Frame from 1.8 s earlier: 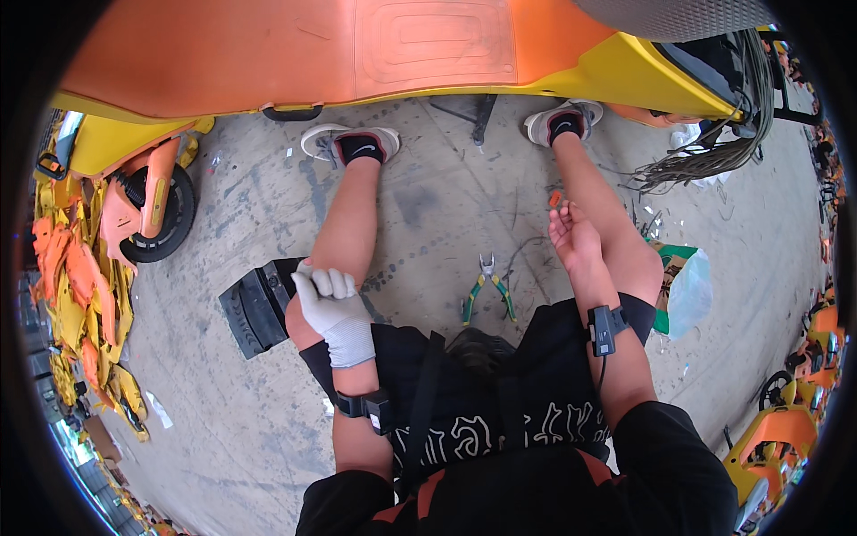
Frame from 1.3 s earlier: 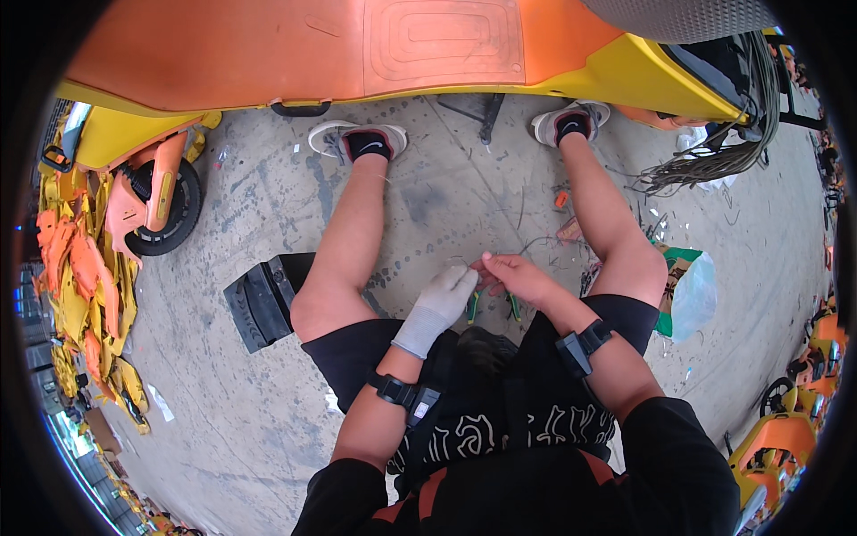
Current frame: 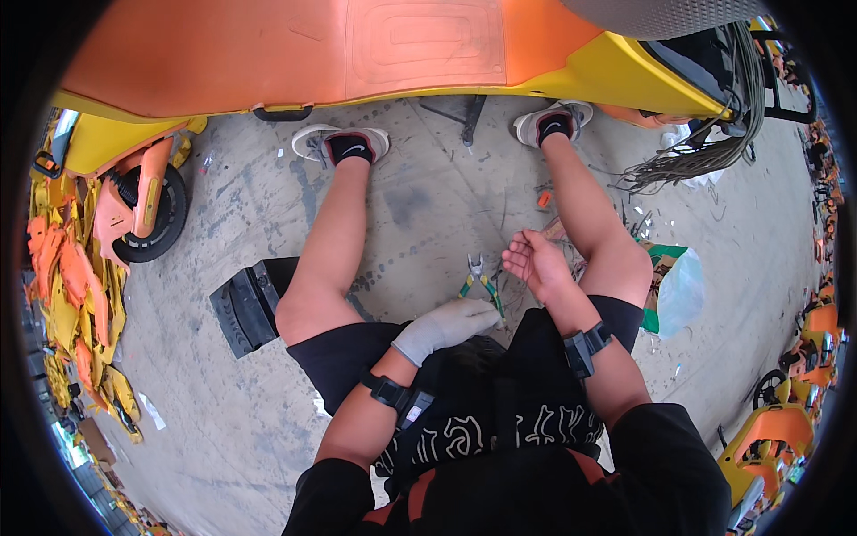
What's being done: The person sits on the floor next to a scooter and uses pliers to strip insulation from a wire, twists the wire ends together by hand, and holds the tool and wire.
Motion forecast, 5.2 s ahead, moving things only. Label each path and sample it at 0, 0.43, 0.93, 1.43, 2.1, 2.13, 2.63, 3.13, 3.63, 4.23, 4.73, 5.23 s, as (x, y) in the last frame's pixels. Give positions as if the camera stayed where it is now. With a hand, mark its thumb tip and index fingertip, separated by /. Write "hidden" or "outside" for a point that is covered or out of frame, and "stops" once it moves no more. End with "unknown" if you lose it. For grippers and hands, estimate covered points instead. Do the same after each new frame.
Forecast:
green and yellow pliers: (478, 281) (478, 281) (478, 281) (478, 281) (478, 281) (478, 281) (474, 281) (477, 230) (497, 298) (502, 284) (499, 277) (493, 294)
short thin wire: (501, 284) (478, 266) (491, 277) (491, 272) (428, 250) (419, 248) (388, 224) (398, 227) (428, 248) (449, 266) (452, 259) (452, 277)
left hand: (497, 316)/(495, 328) (468, 277)/(488, 288) (484, 299)/(492, 283) (458, 267)/(456, 238) (406, 255)/(424, 269) (397, 250)/(416, 264) (375, 241)/(397, 246) (397, 249)/(407, 250) (416, 268)/(426, 267) (436, 275)/(444, 280) (437, 276)/(445, 277) (446, 288)/(451, 279)
right hand: (528, 229)/(516, 238) (517, 219)/(476, 234) (505, 239)/(497, 259) (502, 281)/(513, 295) (504, 225)/(499, 241) (496, 230)/(493, 247) (463, 290)/(478, 296) (474, 232)/(480, 242) (492, 292)/(470, 276) (482, 293)/(475, 290) (480, 281)/(478, 287) (476, 301)/(482, 301)

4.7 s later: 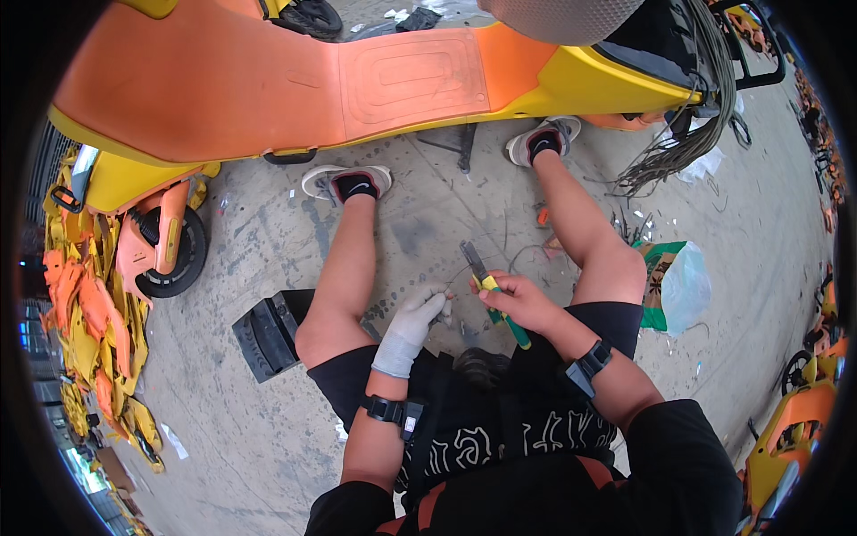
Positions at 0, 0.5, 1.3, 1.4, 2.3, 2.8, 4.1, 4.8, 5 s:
green and yellow pliers: (489, 285) (485, 302) (472, 309) (473, 305) (472, 299) (467, 308) stops
short thin wire: (454, 279) (454, 295) (466, 305) (464, 303) (466, 294) (461, 297) (467, 306) stops
left hand: (441, 296)/(449, 297) (449, 305)/(455, 297) (458, 299)/(467, 314) (453, 297)/(465, 309) (457, 305)/(468, 309) (454, 298)/(460, 309) (459, 302)/(465, 311) stops
right hand: (481, 297)/(481, 303) (479, 316)/(486, 316) (479, 319)/(480, 321) (481, 315)/(486, 321) (487, 300)/(481, 307) (481, 313)/(487, 322) (479, 318)/(493, 330) stops

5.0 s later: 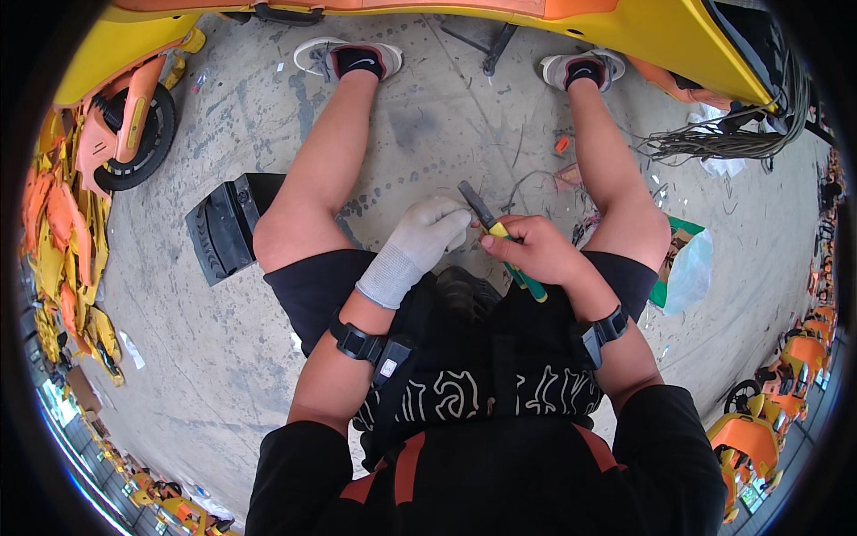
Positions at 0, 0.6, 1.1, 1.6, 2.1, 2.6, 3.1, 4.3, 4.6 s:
green and yellow pliers: (497, 230) (502, 234) (522, 215) (524, 242) (525, 241) (537, 228) (533, 230) (520, 220) (515, 204)
short thin wire: (475, 221) (475, 208) (453, 195) (468, 195) (459, 203) (447, 200) (454, 194) (445, 209) (449, 195)
left hand: (466, 216)/(472, 226) (462, 220)/(472, 231) (446, 202)/(458, 214) (463, 202)/(477, 199) (472, 229)/(483, 207) (461, 224)/(470, 202) (457, 214)/(467, 201) (439, 213)/(450, 205) (445, 200)/(459, 199)
right hand: (486, 245)/(494, 249) (496, 235)/(492, 258) (518, 214)/(517, 244) (550, 225)/(504, 245) (551, 223)/(517, 249) (565, 216)/(526, 241) (562, 219)/(516, 243) (533, 204)/(503, 232) (518, 194)/(496, 215)

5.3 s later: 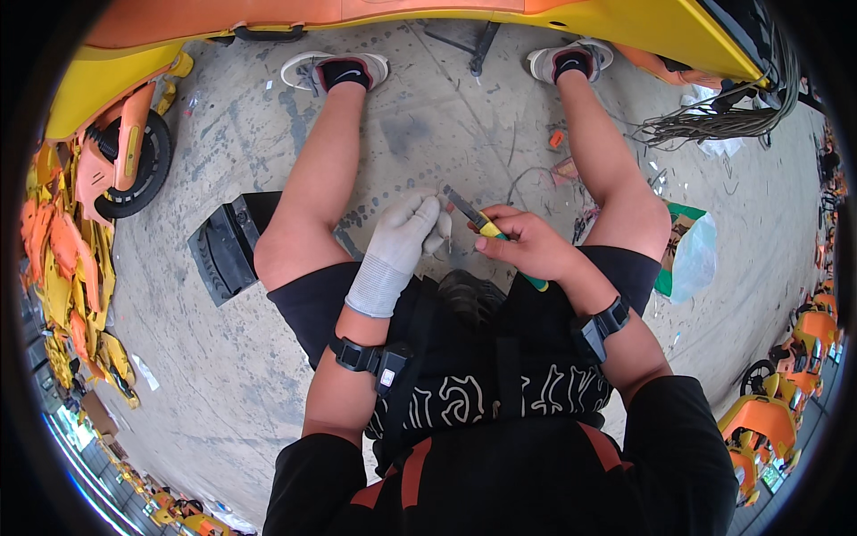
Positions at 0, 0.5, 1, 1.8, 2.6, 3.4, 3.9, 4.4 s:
short thin wire: (439, 194) (443, 202) (449, 196) (454, 208) (461, 212) (461, 206) (460, 213) (458, 222)
left hand: (433, 199)/(447, 210) (445, 208)/(454, 224) (441, 206)/(452, 214) (449, 213)/(455, 226) (455, 217)/(457, 229) (457, 205)/(449, 220) (448, 201)/(436, 225) (449, 223)/(461, 238)
right hand: (480, 249)/(483, 247) (483, 246)/(494, 241) (484, 238)/(491, 247) (483, 246)/(491, 241) (480, 239)/(488, 252) (471, 243)/(485, 247) (470, 257)/(472, 238) (489, 265)/(475, 248)

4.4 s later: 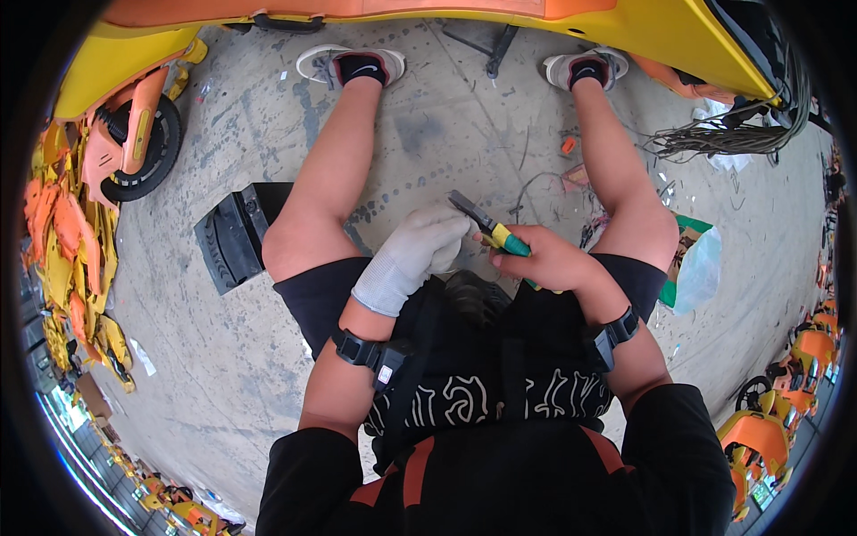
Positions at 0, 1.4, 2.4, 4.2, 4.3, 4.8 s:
green and yellow pliers: (497, 237) (502, 230) (500, 223) (542, 199) (538, 201) (501, 230)
short thin wire: (471, 222) (469, 215) (448, 192) (464, 218) (448, 196) (463, 196)
left hand: (462, 223)/(473, 238) (461, 221)/(475, 238) (439, 192)/(454, 198) (458, 218)/(462, 228) (446, 201)/(453, 211) (453, 202)/(459, 211)
right hand: (498, 267)/(485, 249) (509, 257)/(486, 235) (507, 251)/(486, 228) (524, 199)/(524, 188) (521, 209)/(519, 191) (495, 249)/(488, 214)

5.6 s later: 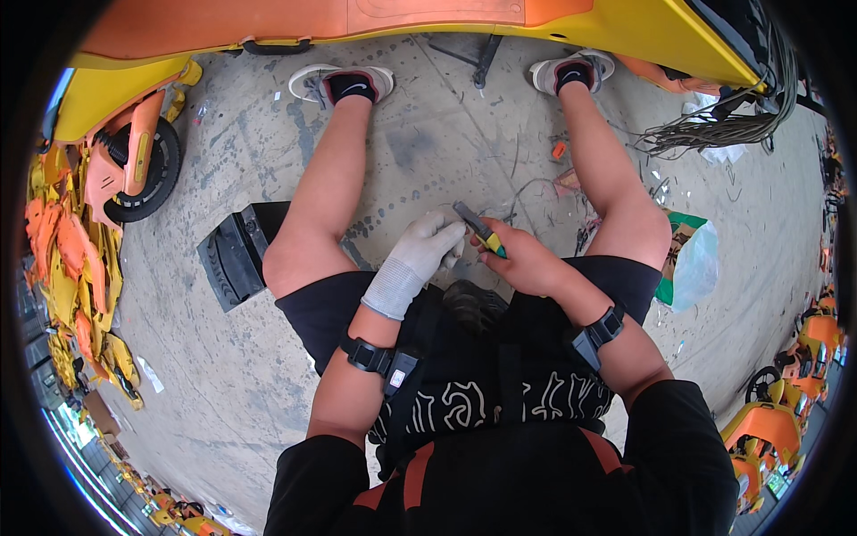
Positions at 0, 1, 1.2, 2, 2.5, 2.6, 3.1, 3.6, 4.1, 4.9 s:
green and yellow pliers: (491, 243) (495, 247) (497, 250) (503, 260) (504, 266) (502, 259) (500, 253) (502, 263) (503, 270) (518, 227)
short thin wire: (463, 224) (474, 239) (477, 239) (479, 248) (476, 251) (478, 244) (481, 244) (480, 252) (479, 257) (478, 229)
left hand: (462, 226)/(462, 238) (468, 236)/(474, 253) (469, 239)/(476, 254) (470, 250)/(478, 264) (470, 255)/(476, 270) (474, 248)/(480, 263) (472, 246)/(479, 262) (471, 253)/(480, 270) (473, 260)/(478, 277) (461, 247)/(471, 264)
right hand: (484, 257)/(476, 228) (485, 255)/(478, 229) (487, 267)/(479, 250) (494, 280)/(486, 276) (500, 285)/(484, 280) (495, 281)/(480, 272) (489, 273)/(481, 261) (493, 285)/(487, 283) (497, 289)/(483, 284) (512, 235)/(499, 211)

